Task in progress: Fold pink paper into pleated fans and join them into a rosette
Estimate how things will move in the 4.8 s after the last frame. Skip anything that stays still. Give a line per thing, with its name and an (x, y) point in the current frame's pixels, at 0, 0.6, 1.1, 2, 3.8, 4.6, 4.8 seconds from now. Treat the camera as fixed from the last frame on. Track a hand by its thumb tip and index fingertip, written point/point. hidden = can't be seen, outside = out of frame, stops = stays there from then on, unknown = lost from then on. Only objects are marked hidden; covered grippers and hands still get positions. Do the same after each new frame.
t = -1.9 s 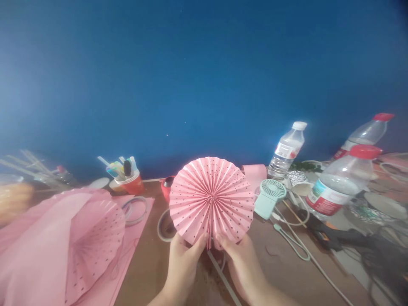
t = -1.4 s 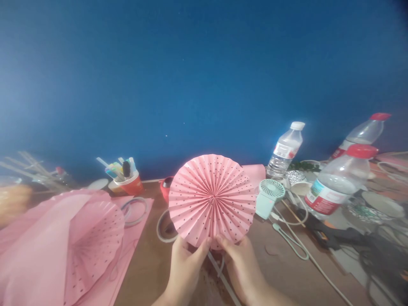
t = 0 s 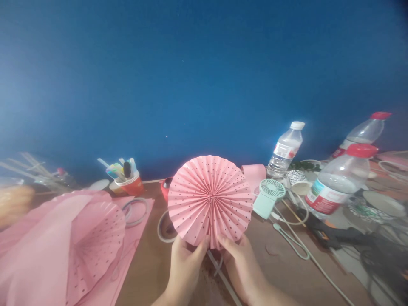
pink pleated paper rosette: (212, 199) (211, 199) (212, 199) (205, 202) (197, 211) (193, 212) (193, 210)
left hand: (209, 234)/(202, 224) (210, 235)/(203, 226) (210, 238)/(205, 226) (205, 233)/(203, 215) unknown
right hand: (221, 233)/(218, 219) (220, 234)/(217, 214) (221, 235)/(217, 214) (216, 240)/(213, 218) (215, 241)/(211, 223) (220, 239)/(215, 225) (219, 242)/(214, 227)

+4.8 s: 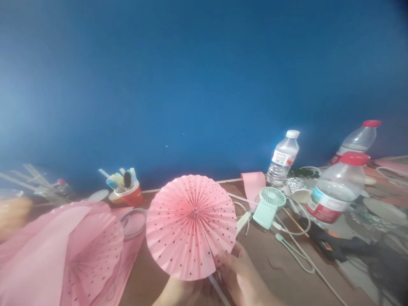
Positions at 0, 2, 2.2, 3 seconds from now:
pink pleated paper rosette: (193, 221) (163, 227) (175, 229) (214, 257)
left hand: (204, 248)/(209, 239) (172, 255)/(176, 241) (163, 258)/(168, 246) (176, 261)/(187, 251)
right hand: (220, 255)/(215, 238) (250, 238)/(233, 239) (249, 239)/(233, 240) (249, 240)/(243, 228)

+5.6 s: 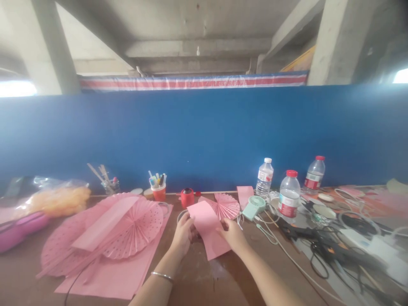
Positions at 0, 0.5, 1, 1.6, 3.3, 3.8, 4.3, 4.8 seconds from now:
pink paper strip: (209, 229) (208, 231) (207, 237) (217, 230) (238, 228) (225, 248) (225, 247) (223, 237)
left hand: (197, 217)/(197, 212) (202, 226)/(203, 216) (209, 225)/(210, 221) (212, 229)/(213, 219) (221, 249)/(226, 245) (232, 252)/(230, 244) (230, 261)/(230, 245) (222, 255)/(223, 246)
right hand: (218, 229)/(219, 230) (220, 223)/(221, 226) (213, 229)/(217, 222) (221, 217)/(218, 216) (248, 208)/(241, 211) (223, 215)/(221, 218) (228, 211)/(225, 218) (228, 210)/(225, 213)

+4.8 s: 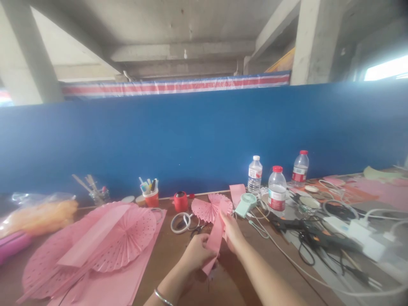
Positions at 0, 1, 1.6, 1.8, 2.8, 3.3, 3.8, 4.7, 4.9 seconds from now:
pink paper strip: (215, 237) (208, 223) stops
left hand: (216, 255)/(217, 246) (190, 228)/(193, 218) (190, 229)/(193, 220) (190, 228)/(193, 221) (188, 226)/(190, 219) stops
right hand: (220, 211)/(218, 213) (226, 214)/(226, 213) stops

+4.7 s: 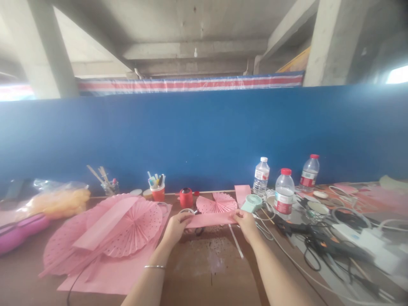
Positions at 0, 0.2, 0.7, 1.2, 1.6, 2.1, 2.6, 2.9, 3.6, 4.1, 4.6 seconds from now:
pink paper strip: (212, 219) (212, 220) (214, 240) (218, 249) (218, 248) (215, 250) (216, 249) (216, 249) (218, 251) (220, 251) (216, 249)
left hand: (192, 219)/(194, 215) (192, 219)/(194, 216) (190, 242)/(195, 244) (199, 263)/(201, 259) (206, 254)/(216, 254) (185, 258)/(198, 253) (198, 264)/(209, 257) (210, 283)/(217, 256) (203, 297)/(214, 259) (203, 293)/(202, 254) (200, 246)/(202, 243)
right hand: (232, 213)/(230, 214) (232, 213)/(230, 214) (240, 238)/(241, 241) (239, 255)/(240, 258) (229, 251)/(225, 254) (231, 250)/(225, 253) (231, 248)/(223, 249) (230, 247)/(224, 249) (235, 243)/(240, 252) (247, 247)/(251, 248) (230, 249)/(231, 244)

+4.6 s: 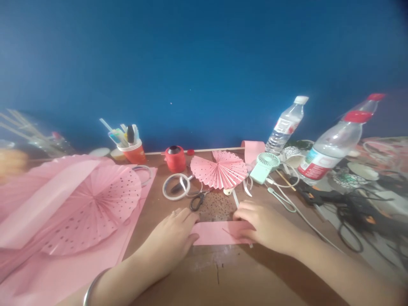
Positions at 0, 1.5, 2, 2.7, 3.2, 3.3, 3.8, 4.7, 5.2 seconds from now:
pink paper strip: (218, 233) (215, 228) (217, 229) (218, 224) (217, 229) (217, 229) (218, 233) (219, 238) (221, 241)
left hand: (194, 232)/(198, 224) (191, 228)/(197, 220) (191, 228)/(193, 234) (192, 236)/(193, 241) (194, 232)/(198, 239) (196, 234)/(200, 241) (205, 248)/(206, 253) (205, 246)/(213, 247) (205, 250)/(213, 246)
right hand: (239, 232)/(239, 224) (238, 218)/(237, 221) (240, 222)/(236, 222) (242, 225)/(238, 229) (243, 222)/(236, 226) (241, 223)/(235, 226) (236, 235)/(237, 242) (233, 232)/(230, 237) (232, 232)/(229, 238)

